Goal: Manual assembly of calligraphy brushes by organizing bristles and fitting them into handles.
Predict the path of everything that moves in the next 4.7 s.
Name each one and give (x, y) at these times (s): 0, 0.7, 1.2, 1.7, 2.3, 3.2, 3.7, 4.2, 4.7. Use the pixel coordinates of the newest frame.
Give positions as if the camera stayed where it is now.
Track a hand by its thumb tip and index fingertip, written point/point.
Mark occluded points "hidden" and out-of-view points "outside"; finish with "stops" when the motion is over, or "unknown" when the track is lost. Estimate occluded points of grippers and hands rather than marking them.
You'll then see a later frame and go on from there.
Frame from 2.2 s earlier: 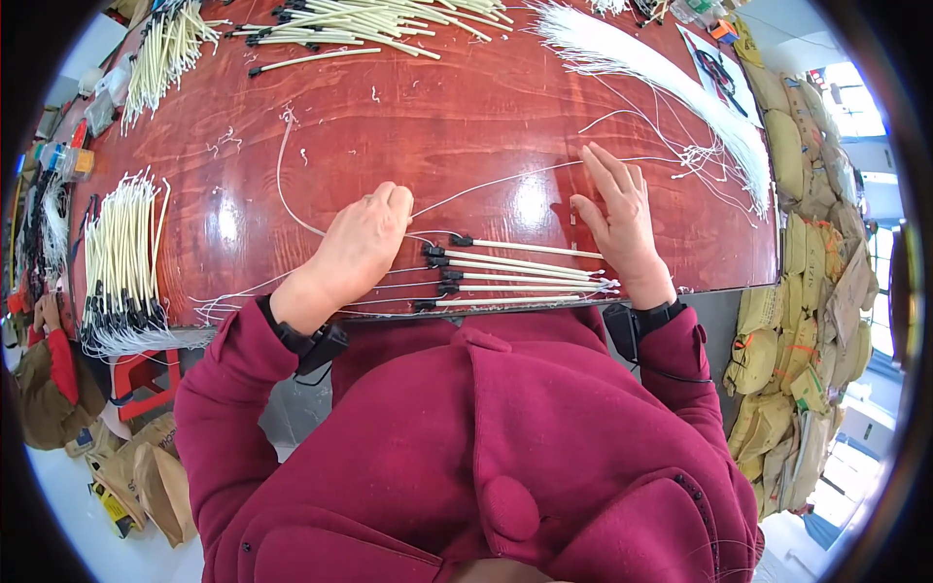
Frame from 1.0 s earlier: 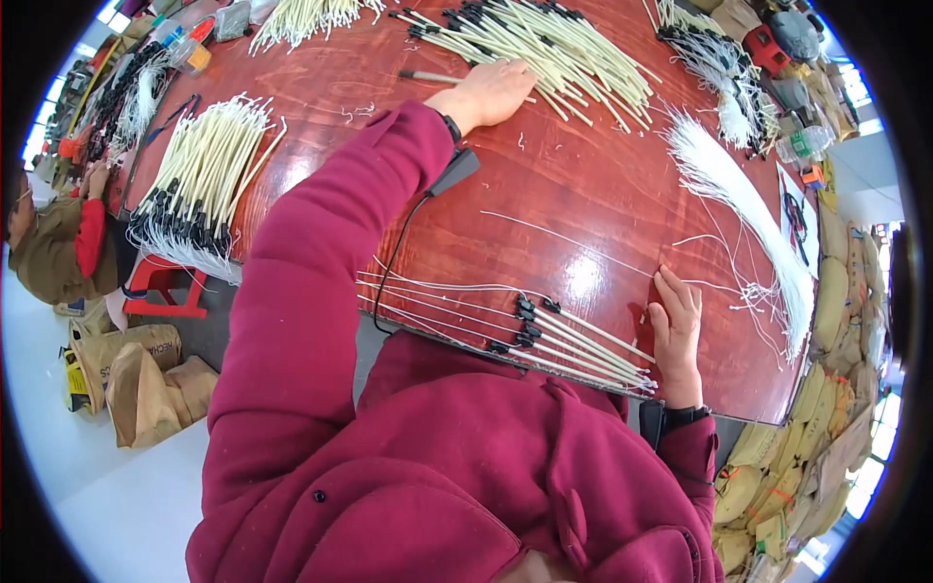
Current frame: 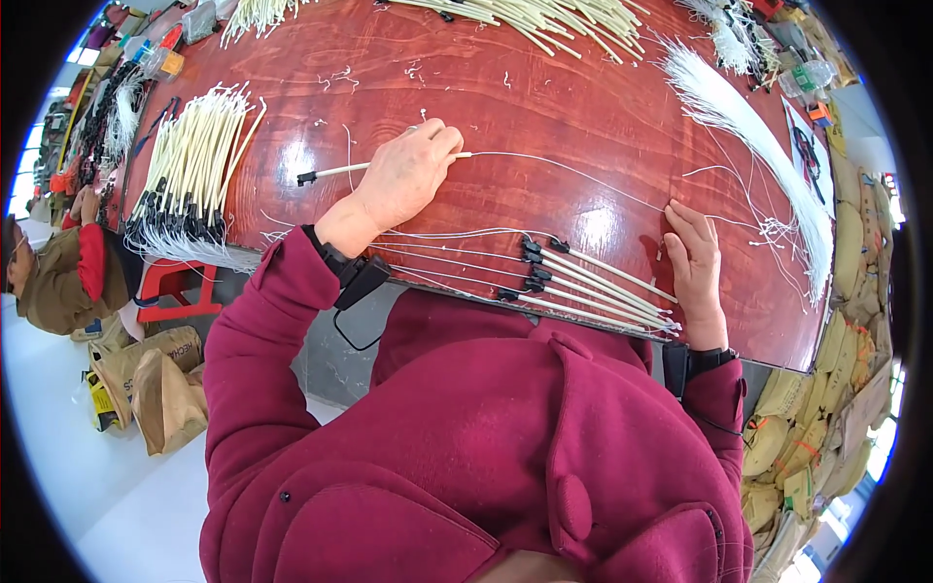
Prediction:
cream tube with black tip: (382, 165) (392, 158) (424, 149) (418, 149) (430, 153) (443, 161) (446, 159) (562, 165) (560, 183)
thin white string: (605, 184) (604, 175) (608, 178) (606, 173) (609, 171) (608, 194) (607, 196) (644, 204) (598, 196)
left hand: (453, 156)/(452, 150) (468, 141)/(465, 133) (506, 136)/(488, 115) (495, 134)/(502, 115) (502, 137)/(509, 122) (503, 170)/(524, 152) (493, 165)/(493, 158) (613, 201)/(616, 186) (503, 178)/(506, 153)

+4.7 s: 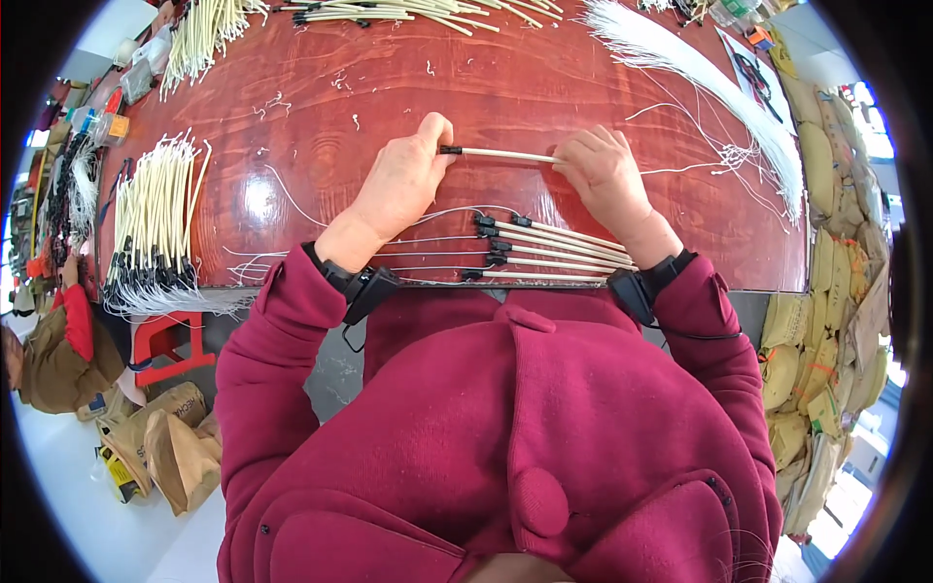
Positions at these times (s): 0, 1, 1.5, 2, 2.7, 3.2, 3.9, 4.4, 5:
cream tube with black tip: (503, 153) (580, 236) (580, 236) (580, 236) hidden hidden hidden hidden hidden
thin white string: (547, 159) (439, 217) (439, 217) (439, 217) hidden hidden hidden hidden hidden
thin white string: hidden (671, 104) (578, 137) (565, 153) (572, 172) (572, 160) (570, 150) (561, 153) (549, 155)
pile of black-tipped cream tubes: (415, 10) (415, 10) (415, 10) (415, 10) outside (388, 24) (378, 21) (392, 37) (392, 37)
left hand: (445, 161)/(443, 136) (628, 120)/(619, 106) (424, 151)/(421, 148) (424, 88)/(408, 62) outside outside (305, 86)/(318, 76) outside (376, 176)/(379, 165)
right hand: (560, 169)/(556, 151) (644, 188)/(648, 148) (614, 177)/(623, 127) (599, 203)/(606, 148) (607, 213)/(611, 160) (603, 199)/(609, 148) (609, 190)/(611, 142) (604, 191)/(606, 145) (602, 190)/(603, 146)

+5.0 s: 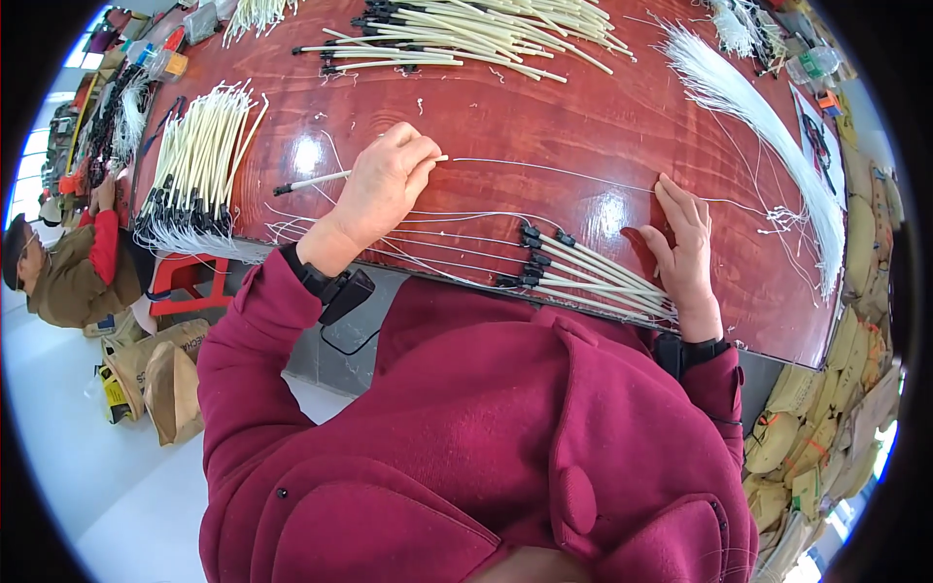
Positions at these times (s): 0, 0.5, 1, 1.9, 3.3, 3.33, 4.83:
cream tube with black tip: (359, 172) (368, 176) (366, 178) (415, 148) (410, 155) (418, 154) (591, 213)
thin white string: (605, 179) (604, 180) (603, 182) (591, 176) (597, 182) (596, 181) (487, 171)
left hand: (431, 165)/(437, 155) (436, 165)/(440, 157) (432, 165)/(438, 155) (474, 130)/(488, 121) (479, 148)/(477, 142) (490, 150)/(488, 145) (297, 134)/(293, 134)

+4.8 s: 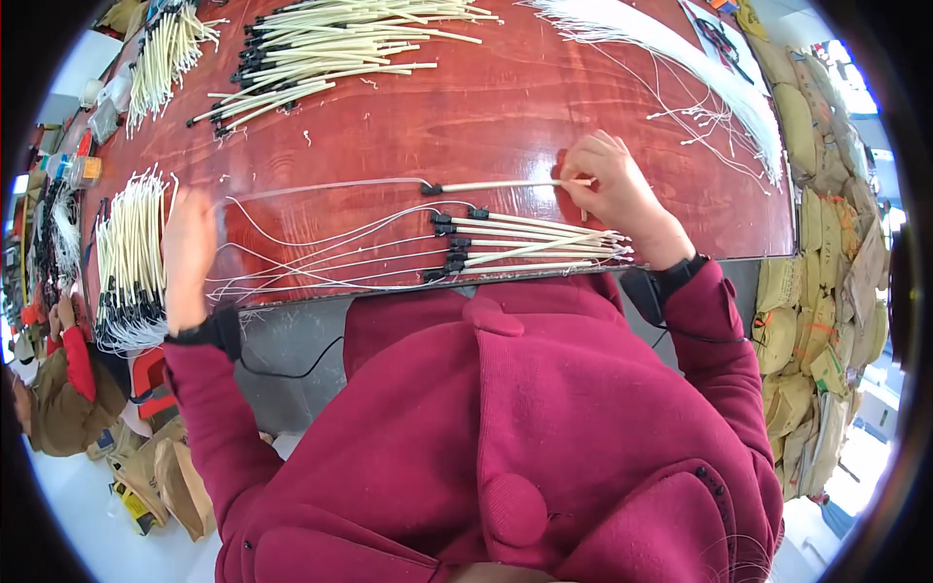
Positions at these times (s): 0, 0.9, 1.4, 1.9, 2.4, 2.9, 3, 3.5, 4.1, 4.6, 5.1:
cream tube with black tip: (496, 184) (520, 212) stops
thin white string: (379, 181) (363, 203) stops
cream tube with black tip: hidden hidden hidden hidden hidden (268, 107) (260, 117) (284, 201) (289, 196) (334, 159) (324, 178)
thin white string: hidden (579, 82) (551, 144) (540, 143) (510, 148) (535, 147) (526, 144) (514, 147) (512, 135) (524, 128) (523, 145)
left hand: (208, 208)/(205, 209) (446, 213)/(445, 185) (468, 131)/(461, 104) (448, 143)/(440, 135) (362, 152)/(354, 141) (309, 97)/(313, 83) (315, 104)/(322, 89) (331, 183)/(334, 171) (337, 171)/(337, 161) (378, 140)/(368, 137) (360, 153)/(353, 142)
right hand: (567, 183)/(568, 177) (579, 121)/(596, 78) (570, 197)/(580, 133) (574, 188)/(581, 134) (588, 186)/(588, 131) (589, 179)/(591, 132) (590, 178)/(591, 132) (584, 179)/(590, 133) (589, 177)/(589, 134) (592, 172)/(592, 130) (583, 187)/(584, 138)

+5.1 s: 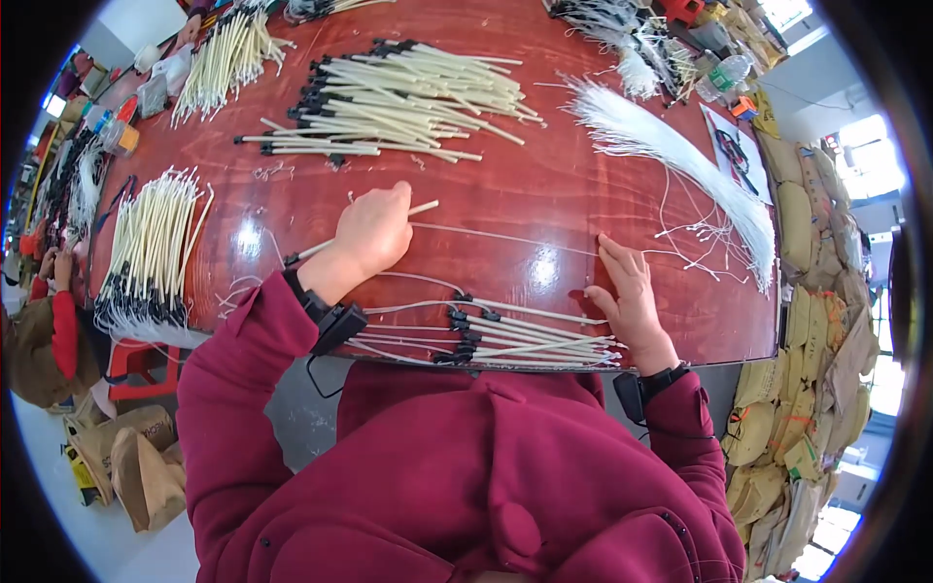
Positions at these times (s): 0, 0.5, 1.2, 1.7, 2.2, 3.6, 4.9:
cream tube with black tip: (362, 232) (306, 244) (394, 224) (449, 215) (460, 227) (533, 308) (533, 308)
thin white string: (547, 243) (540, 235) (537, 235) (559, 239) (521, 233) (397, 265) (397, 265)
thin white string: hidden hidden hidden hidden hidden (625, 176) (549, 265)
left hand: (400, 217)/(396, 206) (360, 219)/(351, 211) unknown
right hand: (592, 290)/(602, 246) (604, 284)/(606, 243) (601, 283)/(605, 240) (567, 282)/(571, 229) (535, 249)/(528, 222) (606, 212)/(633, 185) (578, 307)/(589, 244)

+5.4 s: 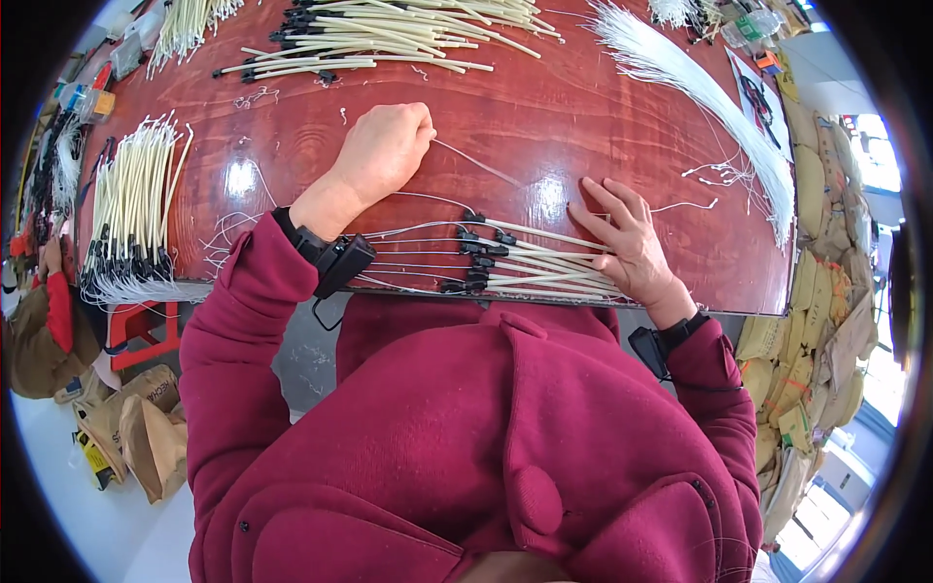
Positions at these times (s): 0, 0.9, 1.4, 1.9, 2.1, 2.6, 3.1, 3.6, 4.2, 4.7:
cream tube with black tip: hidden hidden (332, 65) (284, 167) (290, 163) (295, 156) (441, 128) (445, 124) (552, 232) (554, 239)
thin white string: (561, 200) (549, 168) (554, 168) (549, 165) (544, 163) (546, 166) (578, 169) (533, 140) (412, 192) (425, 199)
left hand: (429, 131)/(418, 131) (369, 101)/(357, 91) (369, 64)/(378, 53) (339, 157)/(344, 143) (347, 158)/(353, 143) (357, 157)/(364, 144) (525, 168)/(534, 137) (356, 133)/(351, 114) (200, 235)/(202, 218) (497, 94)/(491, 71)
right hand: (590, 265)/(584, 194) (623, 219)/(614, 185) (622, 214)/(613, 183) (621, 214)/(613, 181) (620, 214)/(612, 182) (618, 214)/(613, 182) (574, 199)/(581, 135) (524, 145)/(522, 135) (643, 269)/(646, 255) (638, 108)/(644, 81)

